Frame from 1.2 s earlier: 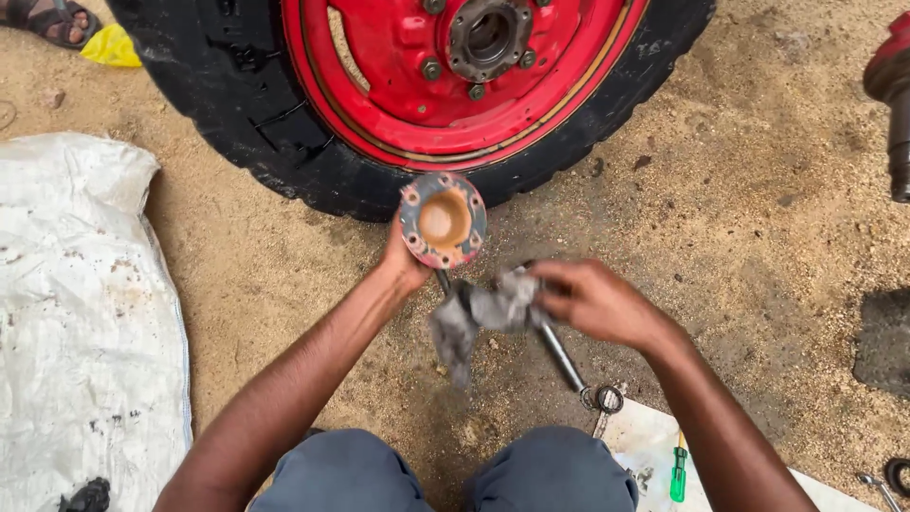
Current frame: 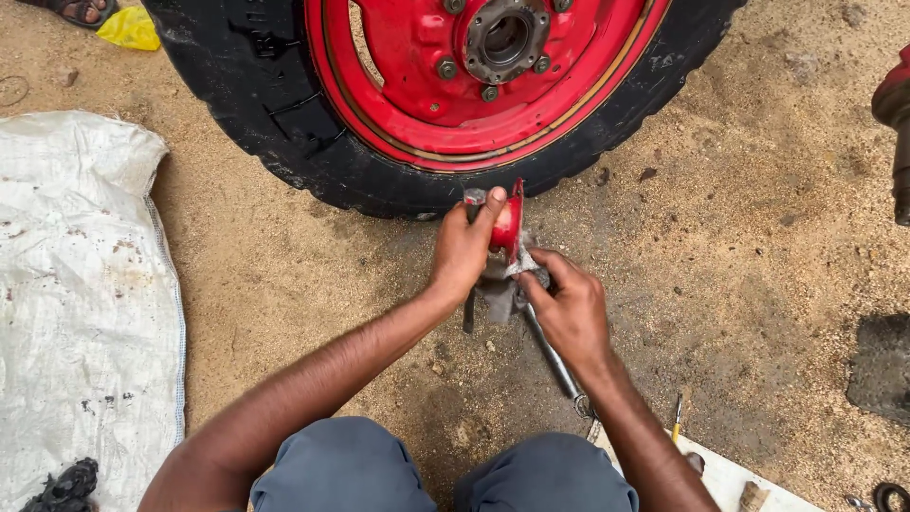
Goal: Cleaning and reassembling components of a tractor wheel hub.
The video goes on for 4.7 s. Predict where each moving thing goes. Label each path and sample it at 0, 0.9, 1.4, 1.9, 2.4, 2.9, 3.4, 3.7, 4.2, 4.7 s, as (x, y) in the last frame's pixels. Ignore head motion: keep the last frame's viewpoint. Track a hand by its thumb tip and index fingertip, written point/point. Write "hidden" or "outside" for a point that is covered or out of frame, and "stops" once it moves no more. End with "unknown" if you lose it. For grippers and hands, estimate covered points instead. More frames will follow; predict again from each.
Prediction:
red hub cap: (505, 223) (527, 253) (527, 256) (531, 255) (530, 262) (524, 263) (515, 265) (521, 274) (265, 351) (442, 320)
grey cleaning rag: (509, 282) (562, 286) (574, 273) (591, 258) (567, 293) (556, 293) (571, 253) (555, 229) (577, 266) (714, 218)
dark steel chisel: (471, 265) (457, 248) (445, 273) (448, 266) (447, 265) (464, 251) (439, 274) (443, 285) (246, 393) (357, 350)
left hand: (498, 193)/(500, 216) (495, 218)/(486, 218) (505, 228)/(502, 247) (507, 220)/(497, 243) (514, 230)/(498, 242) (511, 234)/(487, 248) (498, 235)/(492, 246) (500, 245)/(488, 267) (277, 309)/(276, 338) (407, 300)/(401, 318)
right hand: (526, 277)/(526, 257) (569, 249)/(561, 242) (570, 260)/(564, 239) (597, 256)/(588, 250) (573, 264)/(570, 256) (554, 265)/(556, 256) (608, 243)/(592, 252) (564, 247)/(567, 242) (637, 201)/(626, 201) (797, 216)/(804, 202)

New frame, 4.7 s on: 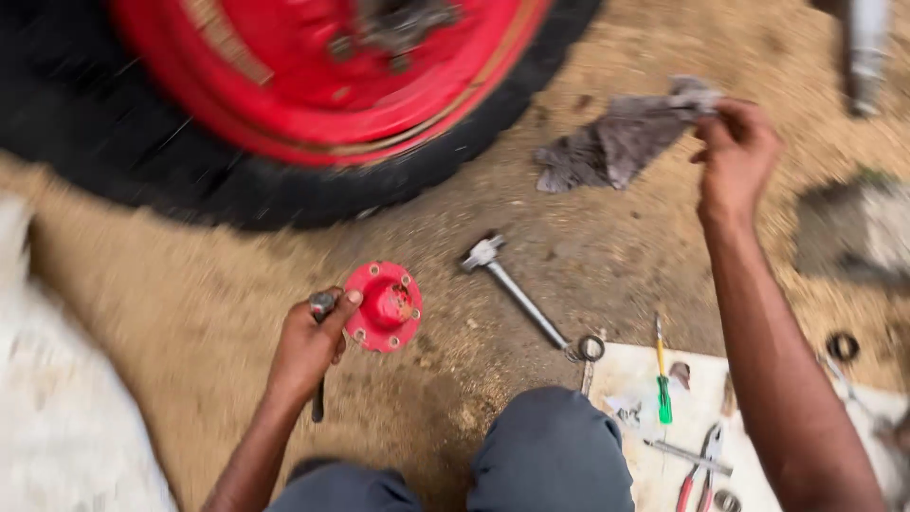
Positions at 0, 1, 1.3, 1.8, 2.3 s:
red hub cap: (382, 306) (609, 292) (759, 337) outside outside
grey cleaning rag: (626, 138) (872, 259) outside stops
dark steel chisel: (320, 360) (470, 289) (562, 324) (538, 370) (574, 375)
left hand: (358, 297)/(357, 317) (532, 276)/(512, 290) (631, 319)/(598, 330) (599, 347)/(595, 363) (616, 327)/(625, 346)
right hand: (707, 119)/(711, 104) outside/(896, 293) (632, 367)/(661, 329) outside (550, 410)/(560, 414)

